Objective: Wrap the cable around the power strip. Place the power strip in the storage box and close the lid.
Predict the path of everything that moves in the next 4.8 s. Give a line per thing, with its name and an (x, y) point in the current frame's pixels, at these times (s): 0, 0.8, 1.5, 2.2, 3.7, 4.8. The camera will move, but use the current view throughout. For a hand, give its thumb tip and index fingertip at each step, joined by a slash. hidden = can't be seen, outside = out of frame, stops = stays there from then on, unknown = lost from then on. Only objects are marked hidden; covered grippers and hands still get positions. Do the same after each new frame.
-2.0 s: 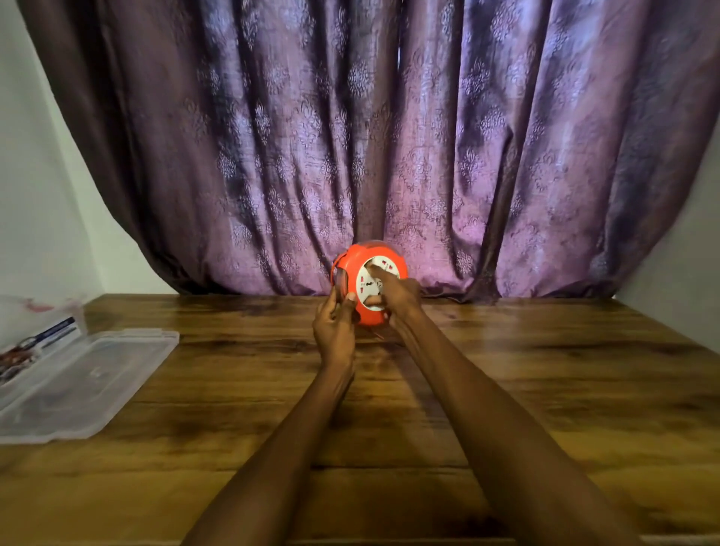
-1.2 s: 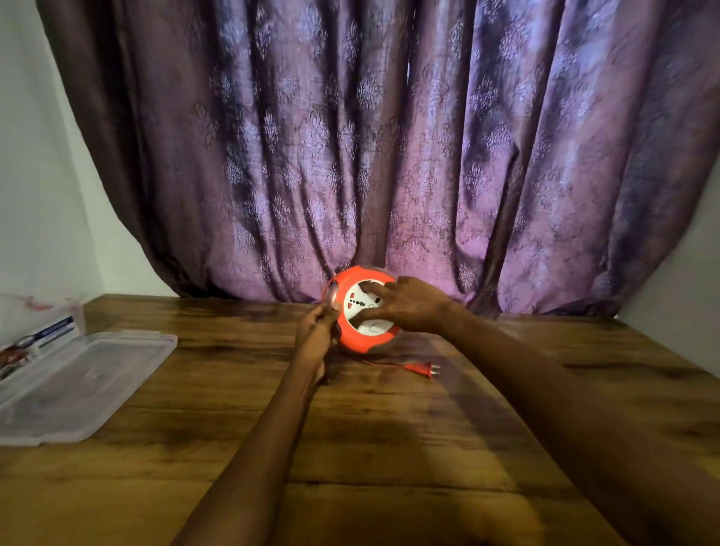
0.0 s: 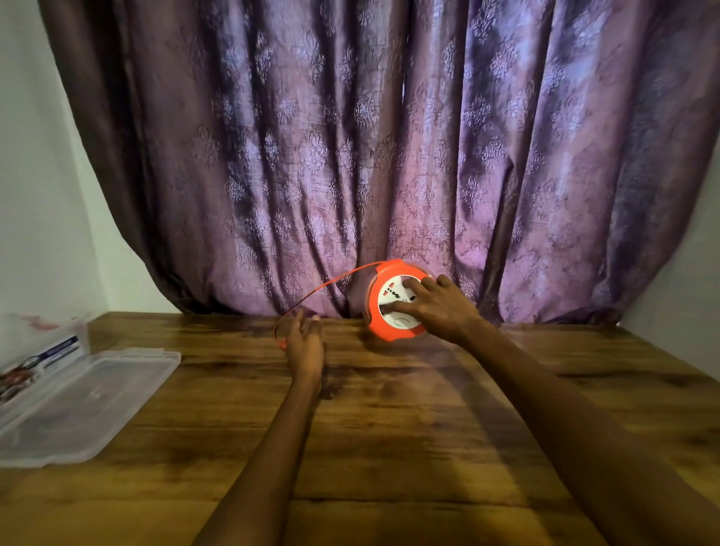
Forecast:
round orange power strip reel: (398, 301) (373, 333) (368, 313) (361, 316) (366, 324) (253, 334)
left hand: (319, 316)/(313, 308) (353, 319)/(352, 306) (346, 314)/(332, 303) (342, 324)/(341, 321) (339, 319)/(342, 320) (70, 365)/(30, 358)
right hand: (412, 315)/(392, 313) (390, 340)/(363, 335) (358, 296)/(374, 313) (384, 321)/(382, 315) (389, 324)/(375, 304) (281, 334)/(279, 339)

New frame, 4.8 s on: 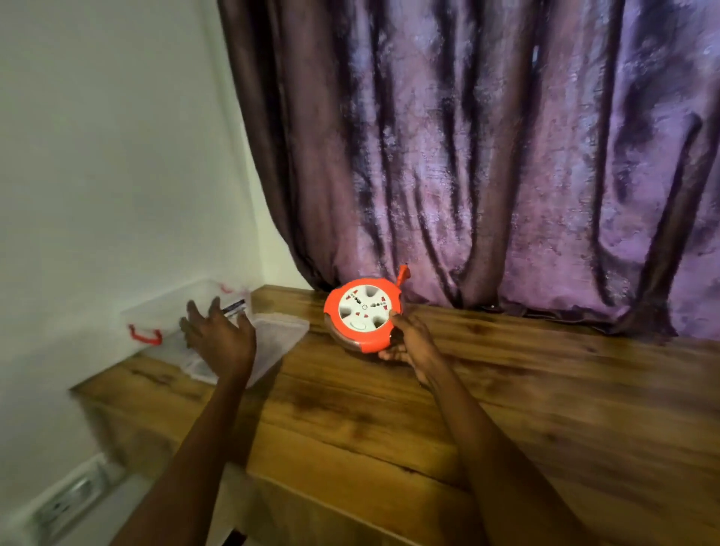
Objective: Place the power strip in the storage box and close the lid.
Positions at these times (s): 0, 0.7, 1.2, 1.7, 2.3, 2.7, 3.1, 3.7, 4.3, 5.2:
round orange power strip reel: (363, 312) (322, 338) (342, 303) (456, 233) (512, 298) (506, 331) (506, 334) (497, 337) stops
clear plastic storage box: (186, 320) (172, 321) (247, 273) (445, 324) (497, 348) stops
clear plastic lid: (254, 346) (254, 346) (254, 346) (254, 346) (254, 346) (254, 346) (254, 346) (254, 346) (241, 351) (486, 279)
left hand: (237, 319)/(216, 310) (181, 328)/(174, 321) (239, 285)/(231, 280) (399, 319)/(396, 313) (440, 341)/(431, 306) (441, 341)/(428, 309) (440, 340)/(429, 311) (436, 338)/(423, 307) (287, 350)/(271, 346) (442, 299)/(435, 289)
right hand: (387, 314)/(385, 319) (349, 335)/(350, 335) (373, 306)/(369, 312) (491, 242)/(488, 250) (542, 277)/(541, 283) (506, 296)/(502, 292) (513, 300)/(506, 295) (519, 311)/(507, 296) (398, 305)/(390, 302) (560, 290)/(550, 272)

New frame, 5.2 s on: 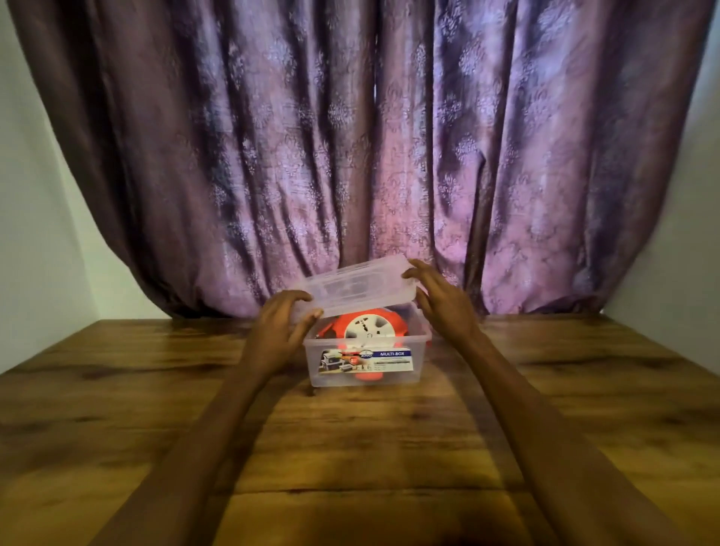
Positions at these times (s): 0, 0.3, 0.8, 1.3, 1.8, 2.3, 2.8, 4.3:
round orange power strip reel: (369, 338) (369, 338) (369, 338) (369, 338) (369, 338) (369, 338) (369, 338) (333, 326)
clear plastic storage box: (367, 349) (367, 349) (367, 349) (367, 349) (367, 349) (367, 349) (368, 346) (330, 340)
clear plastic lid: (353, 287) (374, 278) (369, 288) (365, 316) (366, 318) (366, 318) (368, 316) (325, 311)
left hand: (317, 311)/(310, 301) (307, 280)/(299, 274) (310, 274)/(296, 258) (306, 306)/(322, 316) (306, 309)/(315, 326) (307, 312)/(316, 327) (321, 314)/(327, 316) (319, 339)/(302, 330)
right hand: (412, 290)/(404, 276) (439, 277)/(443, 258) (429, 276)/(433, 275) (427, 310)/(422, 320) (425, 316)/(416, 321) (427, 308)/(416, 329) (417, 312)/(410, 313) (372, 318)/(371, 314)

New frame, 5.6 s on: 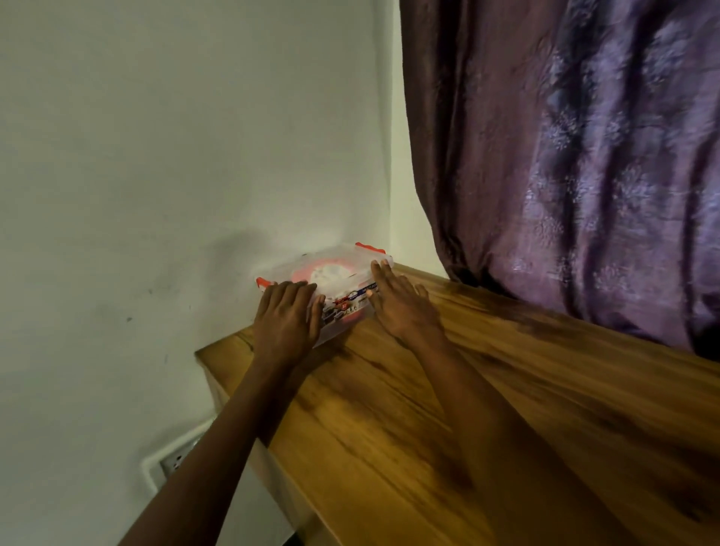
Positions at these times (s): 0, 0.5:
right hand: (372, 292)/(377, 263) (383, 304)/(392, 264)

